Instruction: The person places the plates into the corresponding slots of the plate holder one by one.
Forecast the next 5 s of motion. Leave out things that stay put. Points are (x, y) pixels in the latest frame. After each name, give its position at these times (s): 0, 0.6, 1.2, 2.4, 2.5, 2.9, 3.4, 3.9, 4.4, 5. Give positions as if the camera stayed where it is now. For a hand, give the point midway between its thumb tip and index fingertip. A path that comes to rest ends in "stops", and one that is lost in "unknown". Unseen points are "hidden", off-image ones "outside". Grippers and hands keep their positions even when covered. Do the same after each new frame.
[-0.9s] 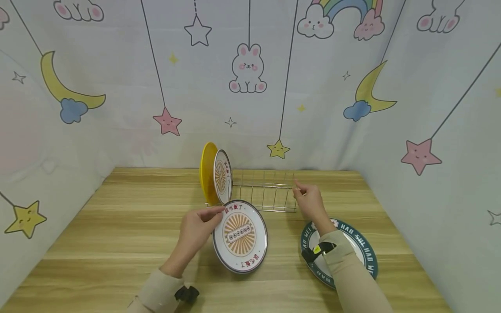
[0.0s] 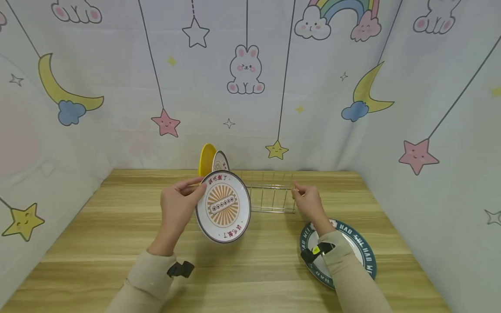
white plate with orange sunburst: (223, 206) (217, 190) (217, 183) (230, 179) stops
left hand: (202, 182) (197, 170) (199, 165) (218, 173) (219, 175) (221, 176) (225, 181) (225, 187) (217, 192) (203, 193)

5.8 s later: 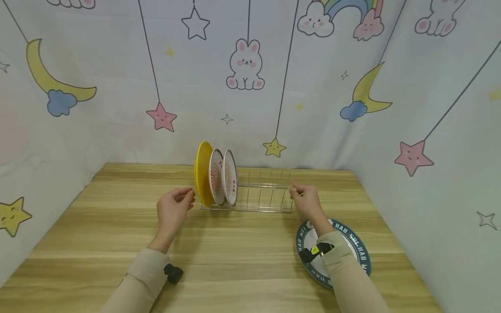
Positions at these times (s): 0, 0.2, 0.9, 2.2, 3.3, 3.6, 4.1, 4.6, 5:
right hand: (285, 183) (285, 183) (285, 185) (286, 189) (298, 206) (299, 215) (299, 224) (296, 229) (298, 234)

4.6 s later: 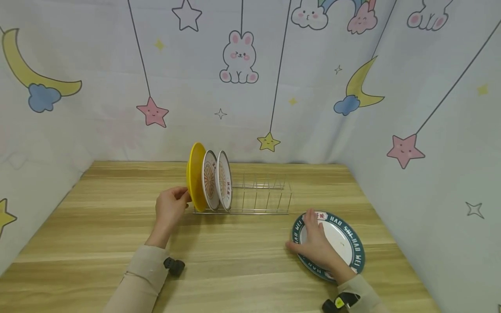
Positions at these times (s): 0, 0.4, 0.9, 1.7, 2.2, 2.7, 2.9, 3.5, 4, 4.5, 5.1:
white plate with teal lettered rim: (329, 246) (330, 243) (331, 237) (330, 228) (324, 208) (315, 197) (312, 188) (287, 173) (262, 171) (247, 174) (243, 180)
right hand: (292, 224) (294, 229) (294, 231) (302, 219) (319, 197) (317, 185) (316, 178) (293, 165) (268, 163) (252, 165) (247, 170)

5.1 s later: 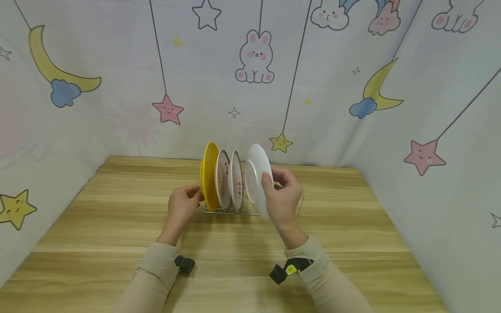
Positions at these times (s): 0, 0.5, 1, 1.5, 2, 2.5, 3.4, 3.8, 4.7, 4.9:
white plate with teal lettered rim: (258, 181) (256, 185) (252, 183) (251, 179) (246, 176) stops
right hand: (261, 171) (257, 172) (252, 169) (249, 168) (243, 175) (247, 176) (267, 177) (278, 178) (296, 185) (296, 187)

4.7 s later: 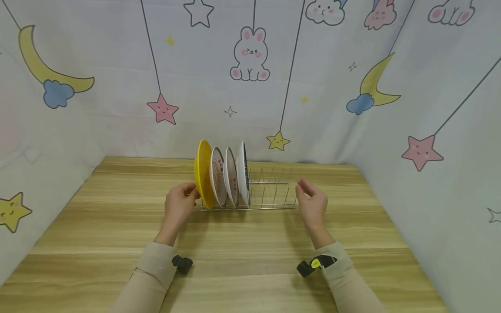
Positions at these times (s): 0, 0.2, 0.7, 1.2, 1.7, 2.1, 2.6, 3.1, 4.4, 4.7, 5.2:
white plate with orange sunburst: (231, 177) (231, 177) (231, 177) (231, 177) (232, 179) (230, 180) (224, 181) (214, 179) (193, 177) (187, 176) (183, 175)
white plate with teal lettered rim: (243, 173) (243, 173) (243, 173) (243, 173) (245, 176) (243, 179) (239, 181) (231, 181) (214, 179) (210, 179) (207, 180)
metal wire plate rack: (253, 190) (253, 190) (253, 190) (253, 190) (253, 194) (251, 198) (249, 202) (241, 203) (233, 203) (230, 201) (228, 200)
left hand: (197, 187) (197, 187) (196, 187) (195, 191) (193, 196) (195, 201) (207, 205) (221, 210) (232, 207) stops
right hand: (293, 183) (293, 185) (291, 187) (291, 189) (292, 194) (290, 201) (285, 207) (276, 210) (254, 217) (249, 220) (245, 223)

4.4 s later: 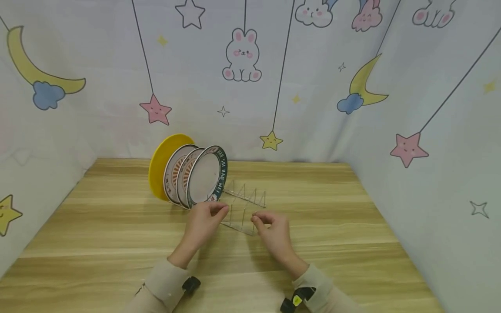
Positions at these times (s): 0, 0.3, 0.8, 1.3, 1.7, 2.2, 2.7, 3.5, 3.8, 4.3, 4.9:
white plate with orange sunburst: (186, 177) (181, 175) (176, 175) (176, 175) (176, 175) (176, 175) (176, 175) (183, 171) (192, 165) (211, 155) (230, 149)
white plate with teal lettered rim: (207, 178) (203, 178) (201, 180) (201, 180) (201, 180) (201, 180) (201, 180) (206, 181) (212, 180) (225, 178) (236, 177)
metal wire plate rack: (227, 202) (224, 200) (222, 199) (221, 200) (222, 200) (221, 201) (221, 202) (224, 205) (227, 207) (233, 208) (238, 209)
right hand: (247, 216) (242, 219) (239, 221) (240, 221) (253, 211) (260, 193) (251, 198) (255, 208) (256, 213) (258, 223) (254, 228)

